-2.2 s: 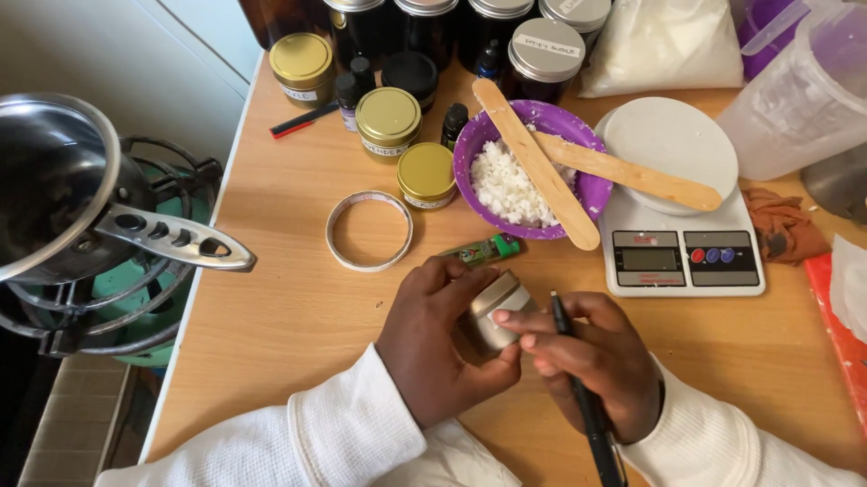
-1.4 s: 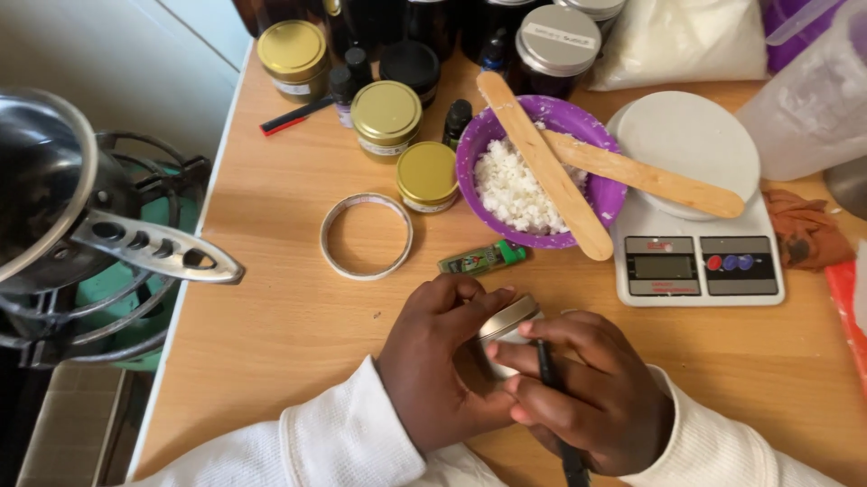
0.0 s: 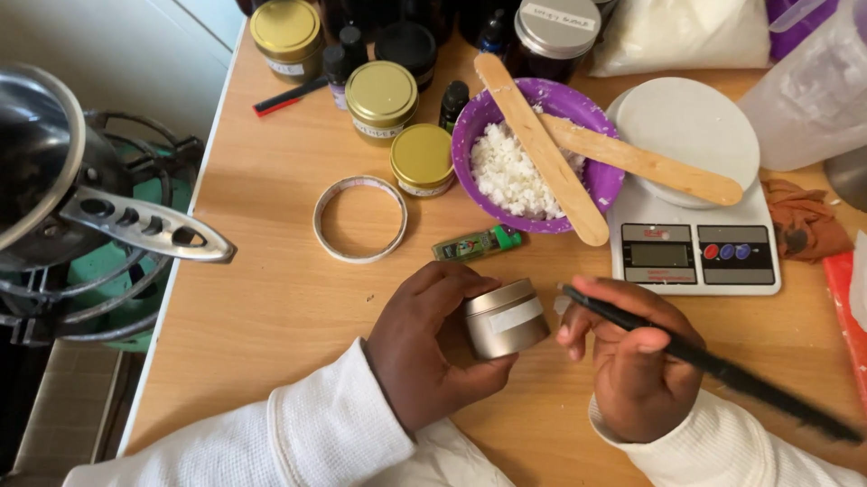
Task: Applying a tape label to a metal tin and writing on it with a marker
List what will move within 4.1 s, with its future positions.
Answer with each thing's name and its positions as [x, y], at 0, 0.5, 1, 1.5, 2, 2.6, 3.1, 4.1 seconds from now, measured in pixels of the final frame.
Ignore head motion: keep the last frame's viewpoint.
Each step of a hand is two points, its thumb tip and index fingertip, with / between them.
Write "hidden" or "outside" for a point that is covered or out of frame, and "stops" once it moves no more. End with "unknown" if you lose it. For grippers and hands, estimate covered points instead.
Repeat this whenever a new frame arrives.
small metal tin with white tape label: [505, 319] [508, 336] [499, 335] [502, 335] [502, 335] [500, 337] [499, 338] [503, 326]
black marker pen: [711, 363] [683, 359] [660, 369] [657, 367] [655, 370] [659, 373] [675, 380] [605, 366]
left hand: [511, 359]/[499, 282] [509, 379]/[520, 294] [510, 379]/[515, 293] [518, 372]/[520, 294] [516, 373]/[520, 293] [510, 376]/[519, 296] [493, 331]/[511, 298] [497, 327]/[511, 291]
right hand: [652, 340]/[583, 280] [575, 345]/[564, 343] [556, 354]/[553, 349] [551, 347]/[557, 356] [546, 349]/[555, 356] [548, 352]/[547, 350] [538, 355]/[545, 351] [567, 375]/[559, 354]

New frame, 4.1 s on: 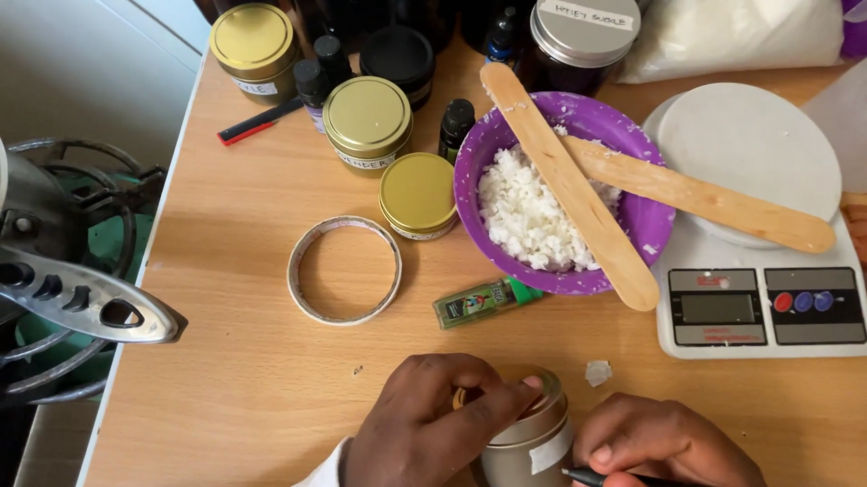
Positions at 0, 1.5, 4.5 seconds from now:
small metal tin with white tape label: [526, 436] [525, 431] [510, 417]
black marker pen: [664, 484] [636, 472] hidden
left hand: [518, 439]/[535, 382] [523, 417]/[538, 378] [502, 470]/[527, 361]
right hand: outside/[599, 460] [601, 468]/[589, 454] unknown

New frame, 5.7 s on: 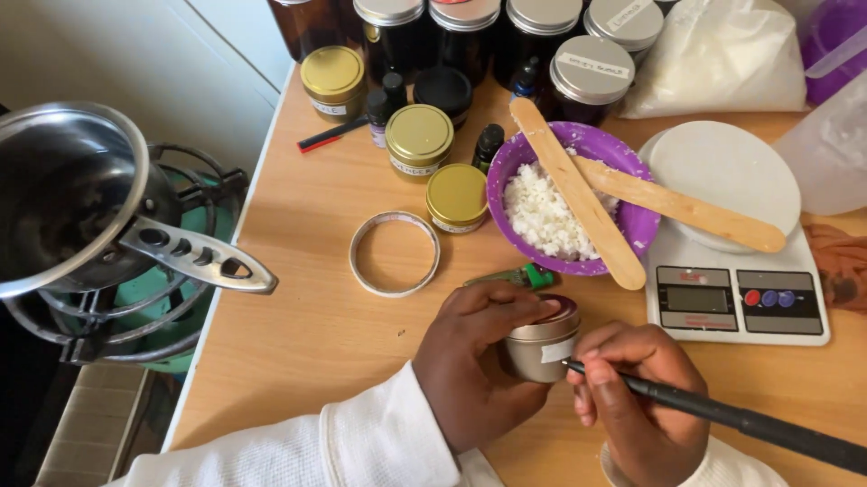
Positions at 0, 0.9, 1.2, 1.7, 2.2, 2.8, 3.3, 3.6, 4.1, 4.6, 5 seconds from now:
black marker pen: [718, 413] [691, 400] [692, 396] [692, 397] [694, 401] stops
right hand: [603, 364]/[599, 369] [588, 360]/[604, 365] [586, 355]/[601, 366] stops

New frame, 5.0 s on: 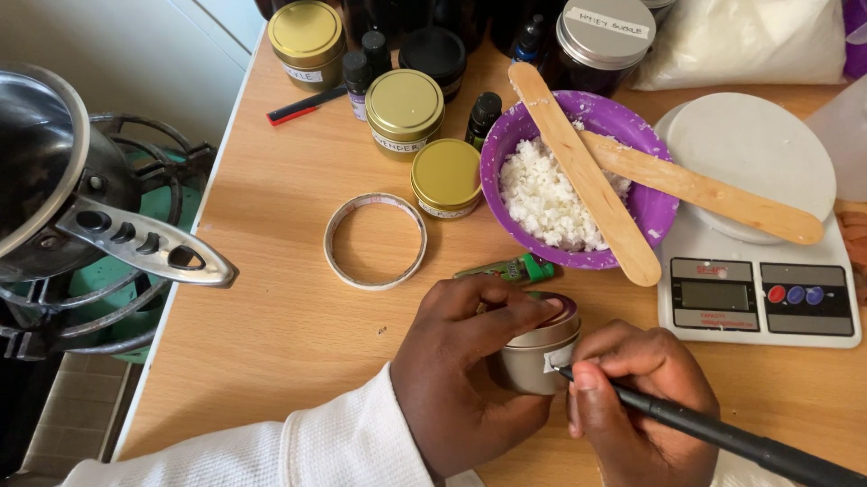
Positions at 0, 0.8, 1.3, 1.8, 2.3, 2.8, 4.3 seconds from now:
right hand: [581, 367]/[605, 384] [589, 365]/[606, 375] [586, 365]/[606, 373] [581, 366]/[603, 377] [600, 366]/[618, 378] [589, 359]/[605, 369] [589, 362]/[611, 374]

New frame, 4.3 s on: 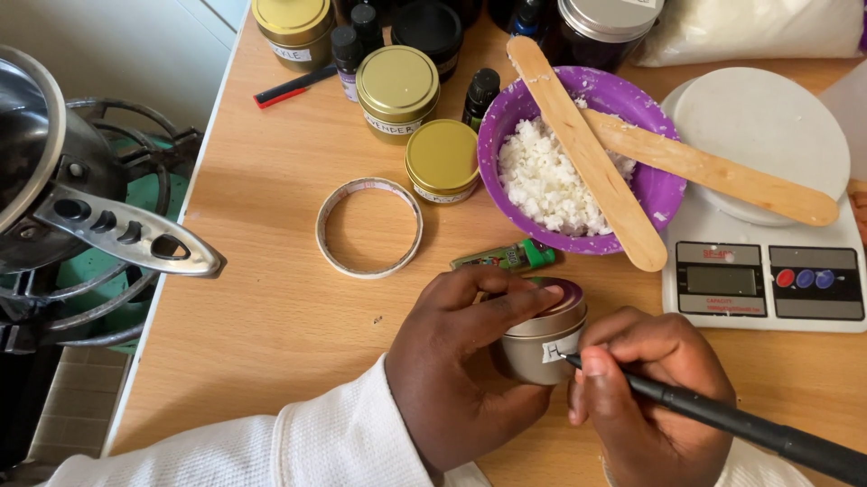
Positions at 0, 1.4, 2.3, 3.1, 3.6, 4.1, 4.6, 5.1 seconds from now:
black marker pen: [722, 418] [724, 409] [728, 408] [738, 408] [770, 416] [769, 427] [754, 422] [756, 422]
left hand: [549, 380]/[561, 286] [542, 380]/[559, 287] [550, 377]/[561, 287] [546, 379]/[559, 290] [544, 386]/[550, 304] stops
right hand: [592, 351]/[615, 363] [595, 347]/[612, 357] [601, 346]/[615, 362] [605, 348]/[615, 358] [624, 358]/[620, 359] [606, 355]/[613, 360] stops

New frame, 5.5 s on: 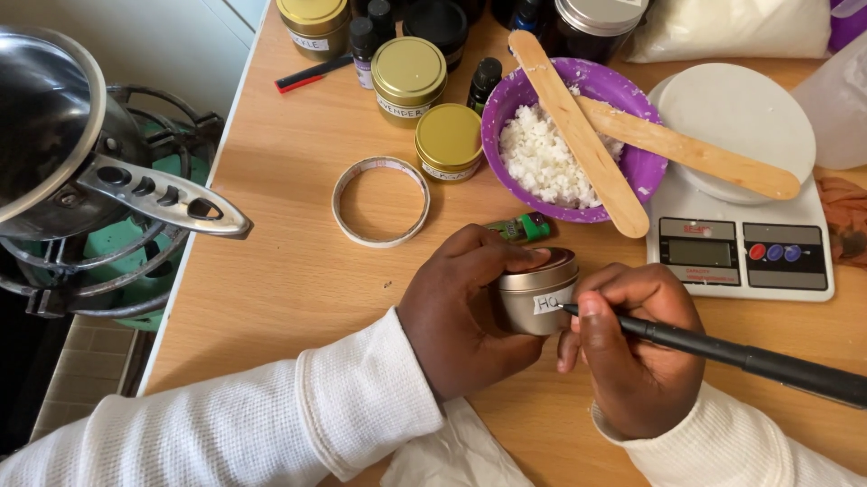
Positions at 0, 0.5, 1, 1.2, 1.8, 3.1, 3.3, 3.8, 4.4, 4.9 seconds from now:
black marker pen: [721, 350] [721, 348] [730, 334] [731, 340] [727, 351] [731, 348] stops
left hand: [542, 335]/[546, 256] [539, 335]/[549, 256] [528, 327]/[543, 254] [523, 331]/[539, 257] [531, 334]/[547, 259] stops

